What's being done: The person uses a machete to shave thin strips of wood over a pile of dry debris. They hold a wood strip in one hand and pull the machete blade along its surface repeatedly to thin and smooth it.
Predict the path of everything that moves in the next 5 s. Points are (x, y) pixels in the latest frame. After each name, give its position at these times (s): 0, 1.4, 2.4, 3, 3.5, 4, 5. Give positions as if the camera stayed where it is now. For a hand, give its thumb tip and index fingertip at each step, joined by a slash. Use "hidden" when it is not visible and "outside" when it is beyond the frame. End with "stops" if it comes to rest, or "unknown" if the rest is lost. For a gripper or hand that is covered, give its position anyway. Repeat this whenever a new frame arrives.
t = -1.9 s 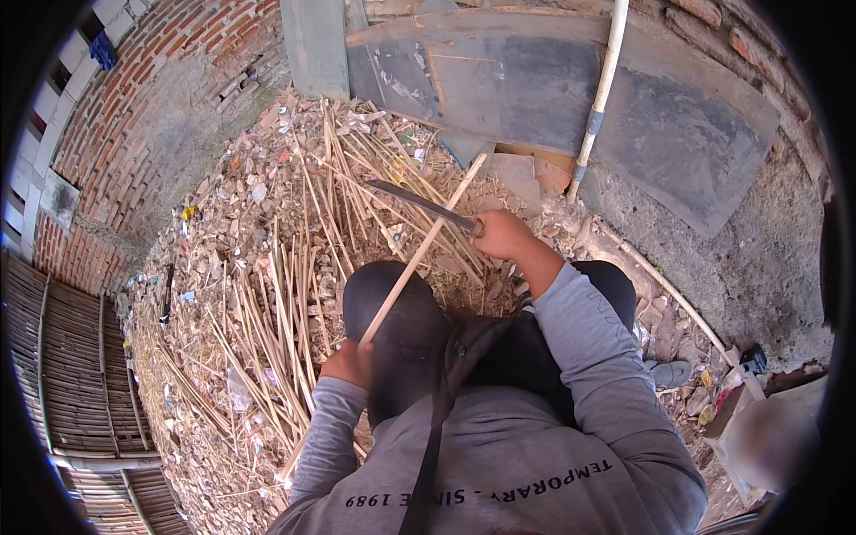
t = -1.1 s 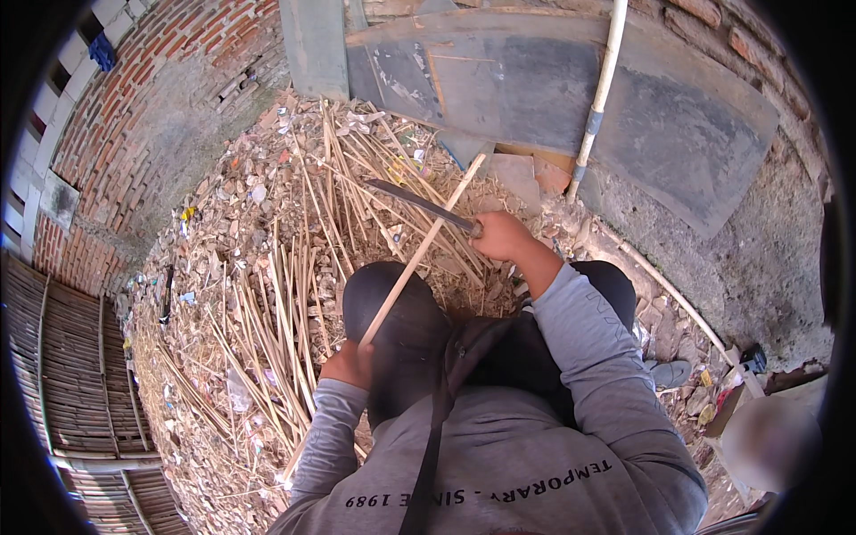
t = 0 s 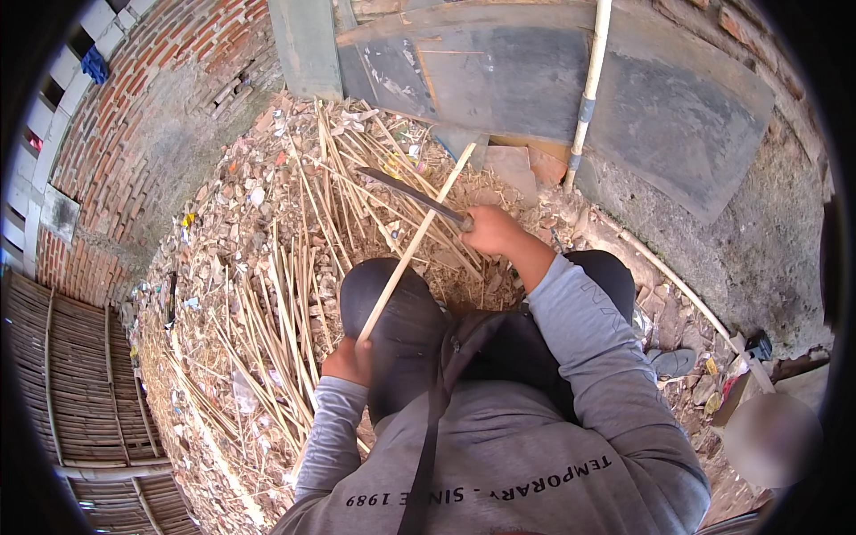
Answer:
long dark machete: (421, 197) (445, 205) (432, 184) (411, 218) (406, 224) (402, 242) (402, 237)
right hand: (464, 237)/(470, 223) (483, 236)/(484, 227) (472, 230)/(472, 221) (471, 242)/(467, 234) (461, 244)/(467, 237) (461, 254)/(465, 242) (458, 256)/(465, 244)

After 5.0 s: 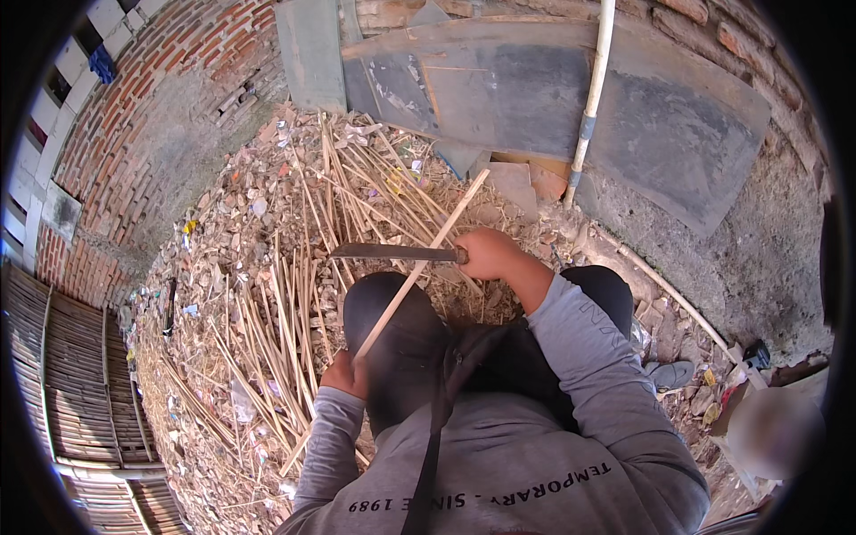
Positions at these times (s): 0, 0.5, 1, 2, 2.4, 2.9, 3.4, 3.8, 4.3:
long dark machete: (405, 251) (404, 251) (406, 251) (404, 248) (406, 248) (406, 248) (409, 242) (414, 238) (417, 233)
right hand: (460, 270)/(466, 259) (461, 267)/(464, 256) (461, 268)/(465, 258) (459, 268)/(465, 261) (459, 270)/(463, 261) (457, 270)/(463, 261) (466, 260)/(469, 248) (475, 251)/(475, 240) (476, 253)/(476, 243)

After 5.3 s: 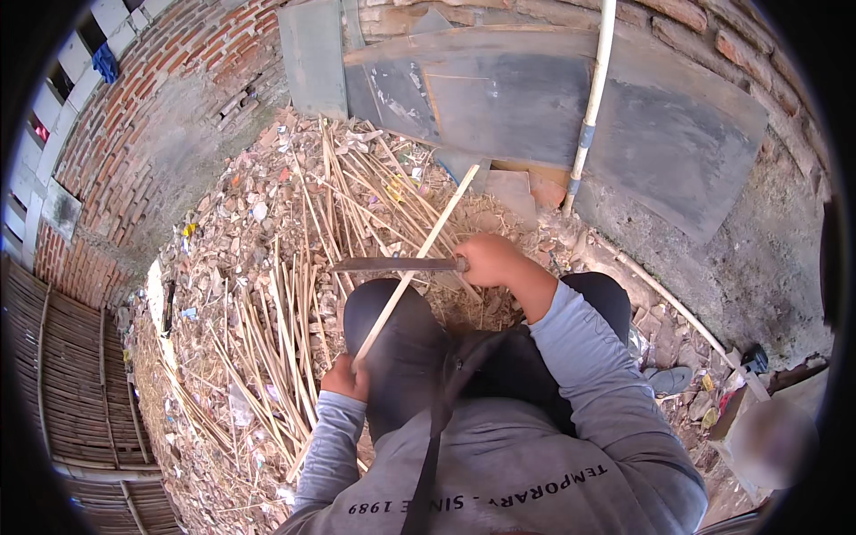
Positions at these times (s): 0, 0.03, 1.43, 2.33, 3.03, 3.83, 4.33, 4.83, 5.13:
long dark machete: (407, 263) (412, 248) (417, 246) (412, 241) (409, 239) (397, 284) (411, 272) (409, 274) (444, 212)
right hand: (468, 271)/(466, 260) (471, 264)/(470, 253) (473, 263)/(471, 255) (463, 264)/(468, 254) (460, 268)/(462, 256) (463, 282)/(459, 274) (471, 275)/(471, 264) (467, 280)/(468, 269) (481, 251)/(483, 238)

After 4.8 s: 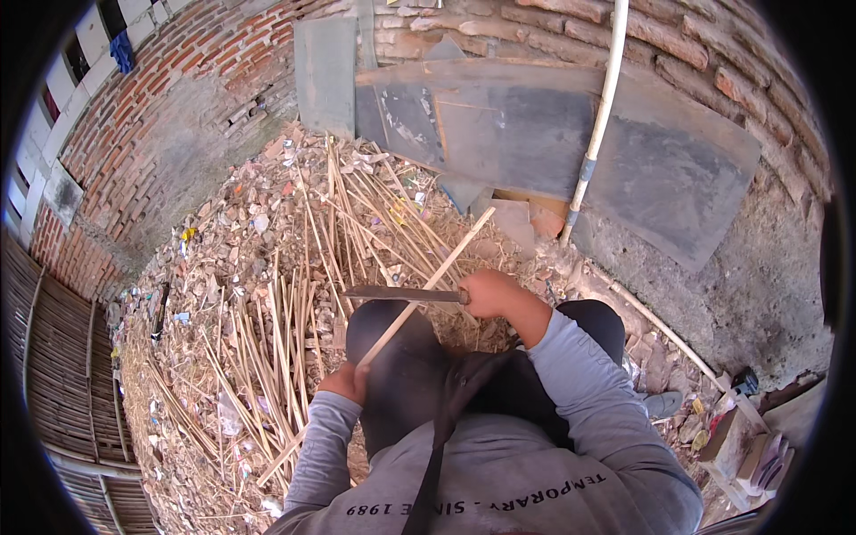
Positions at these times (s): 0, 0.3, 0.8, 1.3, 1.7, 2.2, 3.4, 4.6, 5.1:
long dark machete: (413, 294) (451, 237) (424, 266) (428, 259) (425, 264) (424, 262) (423, 260) (441, 248) (435, 250)
right hand: (469, 304)/(471, 293) (484, 277)/(486, 264) (473, 290)/(474, 280) (475, 289)/(476, 278) (472, 291)/(477, 282) (469, 293)/(474, 282) (467, 294)/(471, 282) (477, 287)/(477, 273) (475, 287)/(481, 275)

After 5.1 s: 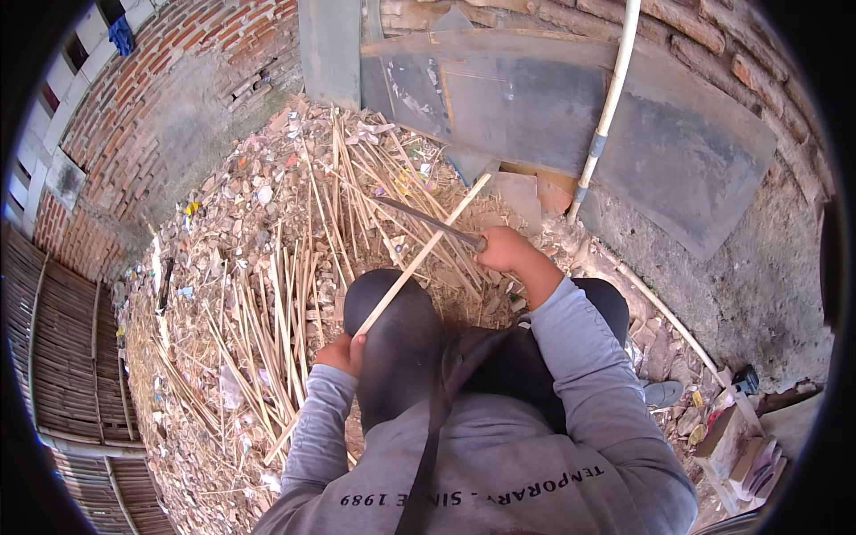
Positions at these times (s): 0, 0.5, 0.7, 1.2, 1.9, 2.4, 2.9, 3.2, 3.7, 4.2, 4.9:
long dark machete: (435, 222) (426, 230) (430, 225) (415, 246) (439, 213) (421, 234) (412, 254) (422, 240) (428, 225) (409, 256) (416, 244)
right hand: (475, 261)/(482, 249) (478, 258)/(478, 249) (478, 257)/(478, 246) (471, 270)/(471, 258) (474, 257)/(481, 248) (467, 266)/(472, 253) (461, 274)/(467, 263) (465, 264)/(474, 256) (470, 258)/(475, 246) (460, 275)/(464, 264) (464, 267)/(470, 259)

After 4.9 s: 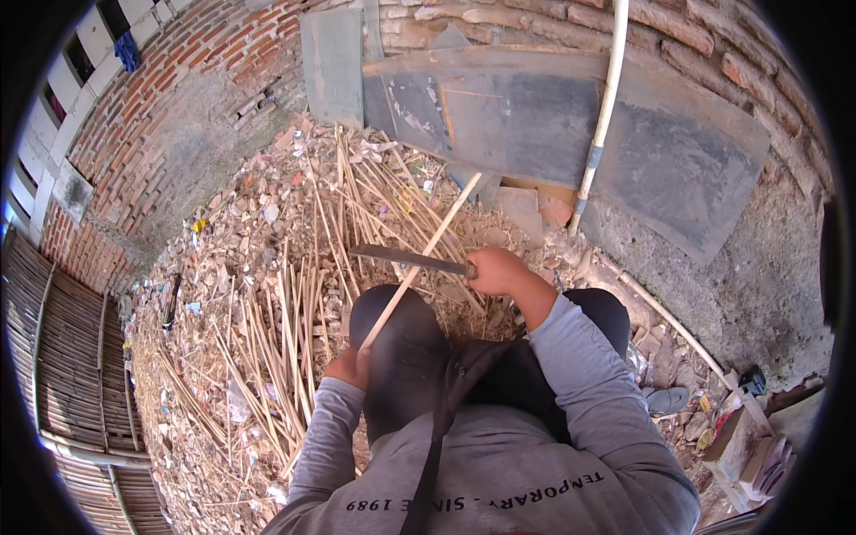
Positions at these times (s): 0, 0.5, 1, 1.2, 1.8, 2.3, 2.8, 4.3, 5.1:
long dark machete: (420, 259) (420, 260) (418, 257) (417, 258) (426, 250) (432, 241) (433, 240) (418, 259) (417, 258)

